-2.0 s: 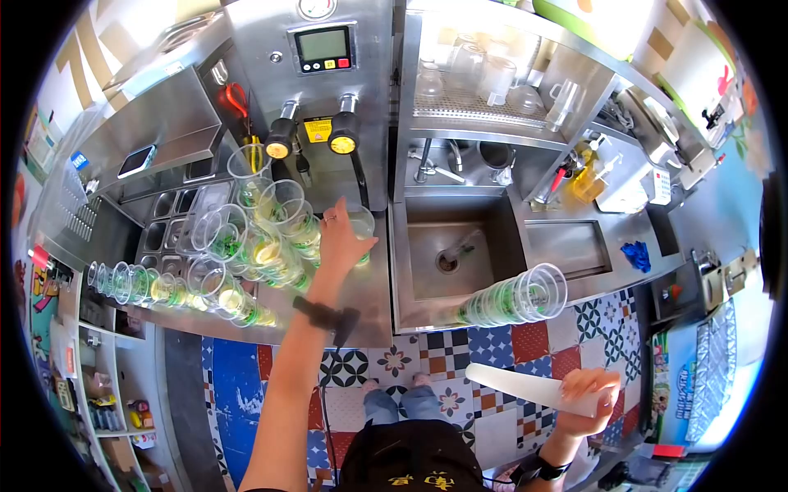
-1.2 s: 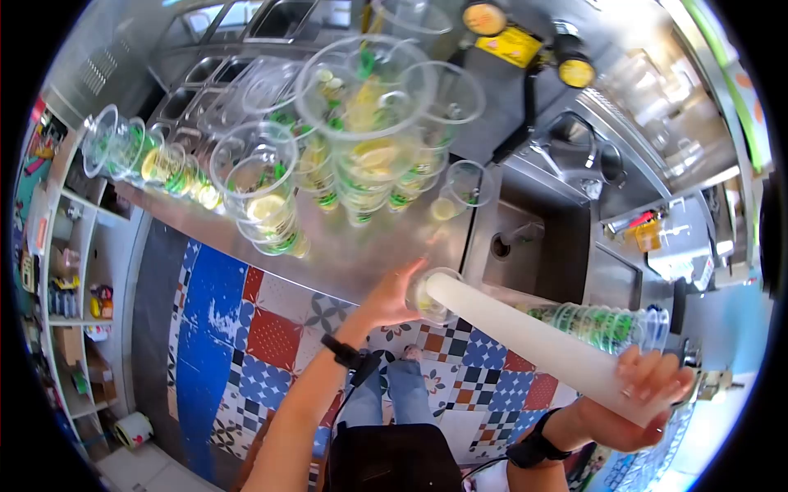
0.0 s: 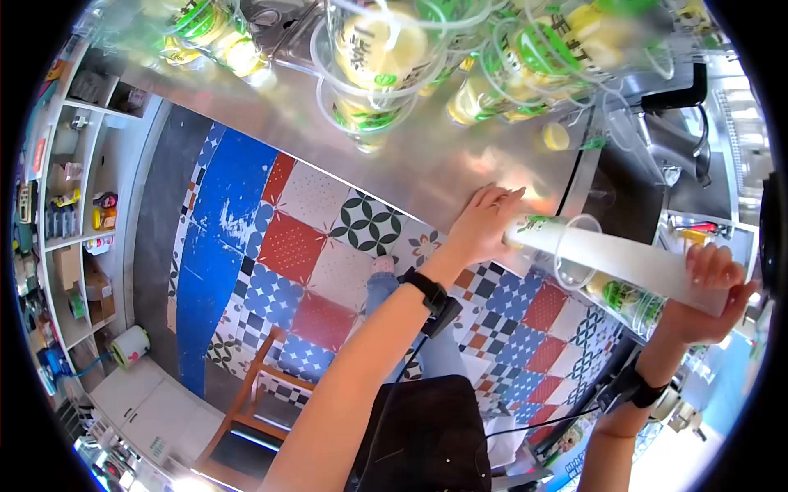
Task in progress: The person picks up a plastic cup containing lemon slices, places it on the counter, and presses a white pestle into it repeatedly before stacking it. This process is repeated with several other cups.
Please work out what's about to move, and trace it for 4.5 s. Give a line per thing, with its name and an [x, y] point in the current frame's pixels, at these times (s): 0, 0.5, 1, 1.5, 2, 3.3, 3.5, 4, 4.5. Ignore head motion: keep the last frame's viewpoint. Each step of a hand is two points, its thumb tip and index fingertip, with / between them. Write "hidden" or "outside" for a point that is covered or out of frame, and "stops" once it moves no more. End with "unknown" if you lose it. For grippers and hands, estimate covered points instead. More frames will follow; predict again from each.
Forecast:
white pestle: [622, 260] [623, 258] [624, 251] [651, 291] [617, 256] [639, 257] [620, 259] [646, 252] [663, 276]
left hand: [514, 244]/[522, 199] [511, 239]/[515, 200] [514, 237]/[520, 208] [512, 231]/[518, 205] [514, 236]/[521, 207] [516, 237]/[526, 207] [515, 239]/[524, 208] [513, 235]/[522, 206] [515, 227]/[524, 195]
right hand: [748, 283]/[725, 290] [743, 295]/[722, 278] [765, 269]/[741, 250] unknown

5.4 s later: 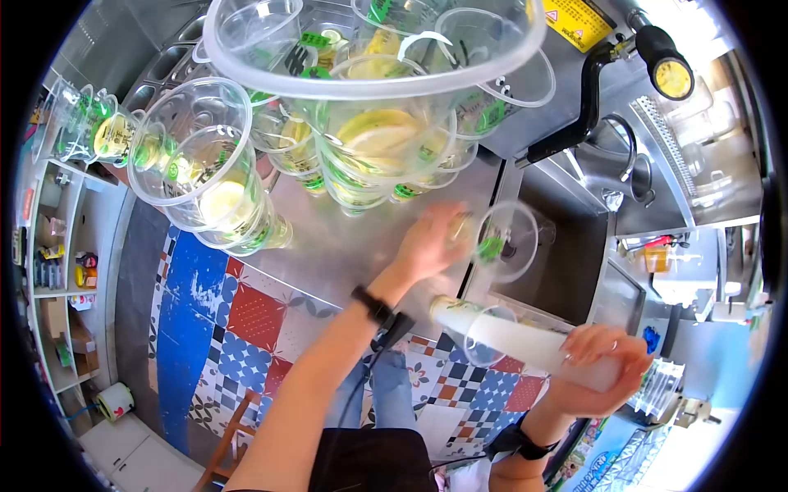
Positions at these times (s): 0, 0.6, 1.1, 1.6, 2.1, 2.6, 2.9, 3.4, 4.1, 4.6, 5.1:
white pestle: [529, 344] [601, 384] [404, 380] [466, 385] [412, 365] [432, 368] [424, 365] [426, 374] [668, 458] hidden outside
plastic cup with lemon slices: [495, 239] [429, 303] [444, 306] [448, 306] [453, 301] [446, 303] [444, 306] [447, 306] [499, 277] stops
plastic cup with lemon slices: [376, 61] [376, 61] [376, 61] [376, 61] [376, 61] [376, 61] [376, 61] [376, 61] [376, 61] [433, 35] [428, 309]
left hand: [460, 243]/[456, 206] [398, 313]/[396, 280] [391, 316]/[390, 283] [388, 316]/[384, 289] [395, 325]/[394, 293] [395, 329]/[392, 296] [394, 324]/[393, 291] [395, 327]/[400, 293] [472, 316]/[431, 244] unknown

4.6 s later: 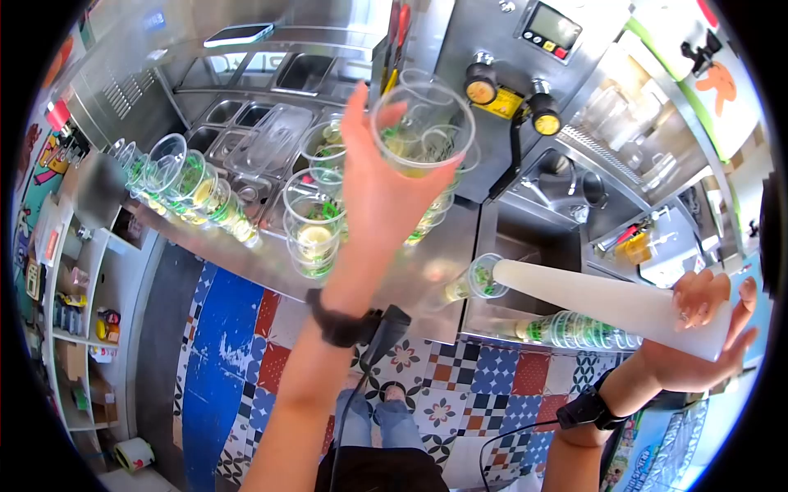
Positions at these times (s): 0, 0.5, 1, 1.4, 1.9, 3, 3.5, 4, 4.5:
white pestle: [609, 301] [592, 348] [445, 324] [443, 316] [473, 327] [485, 321] [442, 313] [620, 304] [605, 267]
plastic cup with lemon slices: [419, 133] [440, 313] [456, 325] [459, 329] [464, 327] [463, 329] [460, 329] [531, 267] [496, 275]
left hand: [457, 164]/[363, 85] [442, 338]/[443, 282] [416, 331]/[422, 308] [415, 329]/[420, 308] [415, 329]/[420, 307] [417, 328]/[422, 307] [417, 331]/[421, 307] [487, 301]/[483, 253] [490, 248]/[459, 201]
right hand: [743, 334]/[744, 274] [718, 394]/[708, 394] [524, 321]/[510, 315] [526, 322]/[506, 296] [541, 322]/[524, 313] [567, 297]/[549, 288] [503, 307]/[490, 290] unknown

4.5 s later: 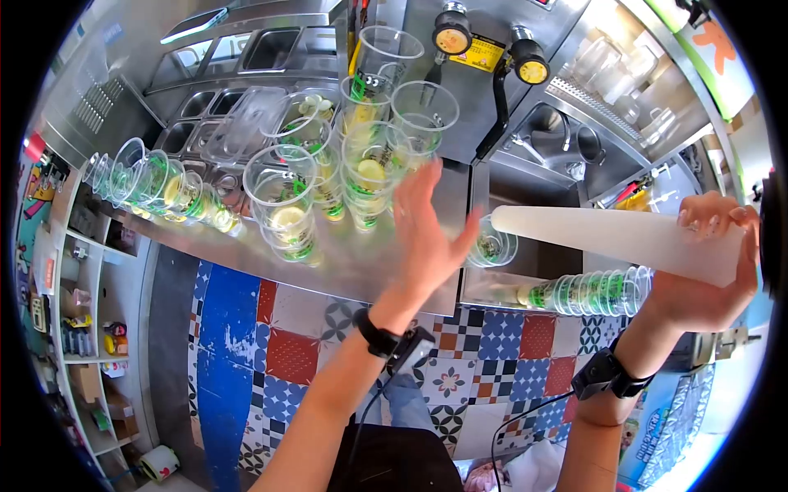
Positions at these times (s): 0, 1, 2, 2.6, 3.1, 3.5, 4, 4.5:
white pestle: [616, 235] [644, 295] [424, 287] [469, 299] [418, 288] [399, 292] [402, 284] [445, 287]
plastic cup with lemon slices: [422, 122] [470, 293] [449, 295] stops
left hand: [478, 214]/[434, 163] [473, 315]/[498, 246] [411, 301]/[410, 276] [408, 301]/[408, 278] [409, 299]/[408, 278] [409, 301]/[407, 276] [411, 303]/[408, 278] [409, 294]/[407, 271]

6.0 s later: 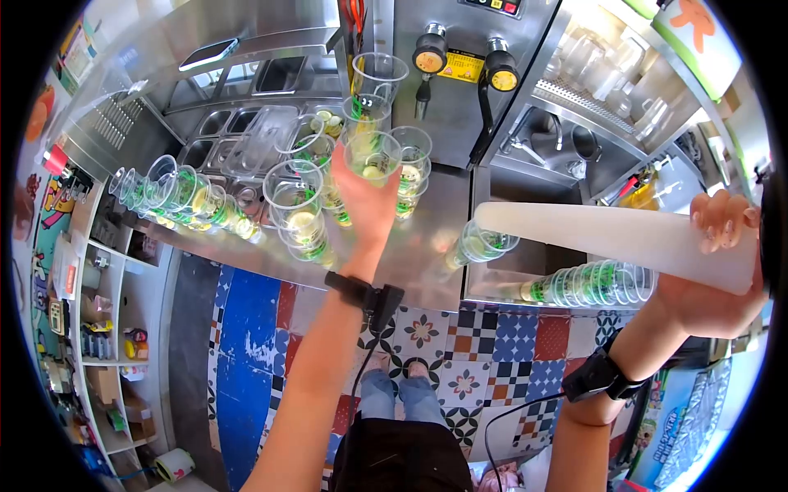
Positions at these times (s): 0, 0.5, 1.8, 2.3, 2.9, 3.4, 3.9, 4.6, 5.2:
white pestle: [616, 235] [605, 296] [406, 282] [360, 288] [457, 293] [422, 280] [389, 275] [409, 284] [645, 325]
plastic cup with lemon slices: [372, 160] [438, 263] [454, 292] [457, 291] [453, 292] [453, 295] [451, 293] [451, 292] [540, 250]
left hand: [400, 168]/[340, 143] [445, 291]/[429, 239] [413, 299]/[413, 275] [414, 297]/[414, 274] [410, 299]/[409, 280] [412, 297]/[411, 279] [412, 296]/[411, 279] [412, 297]/[411, 278] [486, 279]/[494, 230]

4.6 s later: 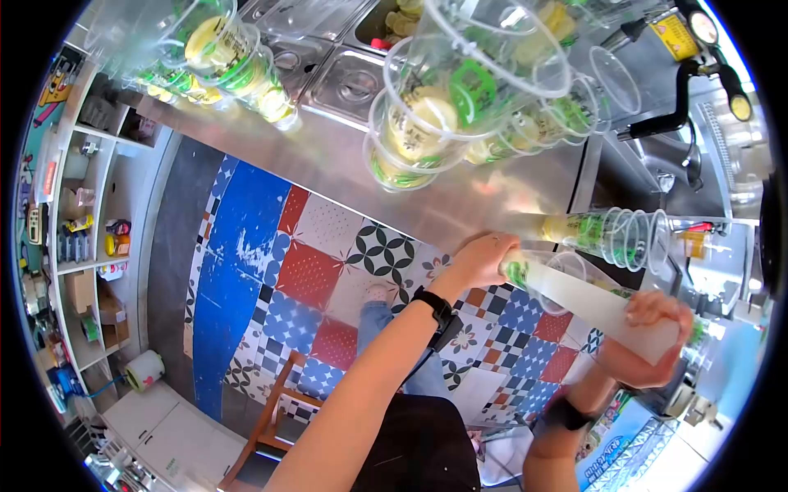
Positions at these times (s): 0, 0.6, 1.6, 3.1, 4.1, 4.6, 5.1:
white pestle: [597, 307] hidden hidden [600, 303] [602, 282] [612, 319] [594, 290]
plastic cup with lemon slices: [545, 276] [695, 302] [664, 244] stops
plastic cup with lemon slices: hidden [624, 122] [645, 137] [545, 274] stops
left hand: [506, 272]/[515, 246] [670, 329]/[709, 283] [615, 156]/[578, 92] [506, 270]/[518, 243] stops

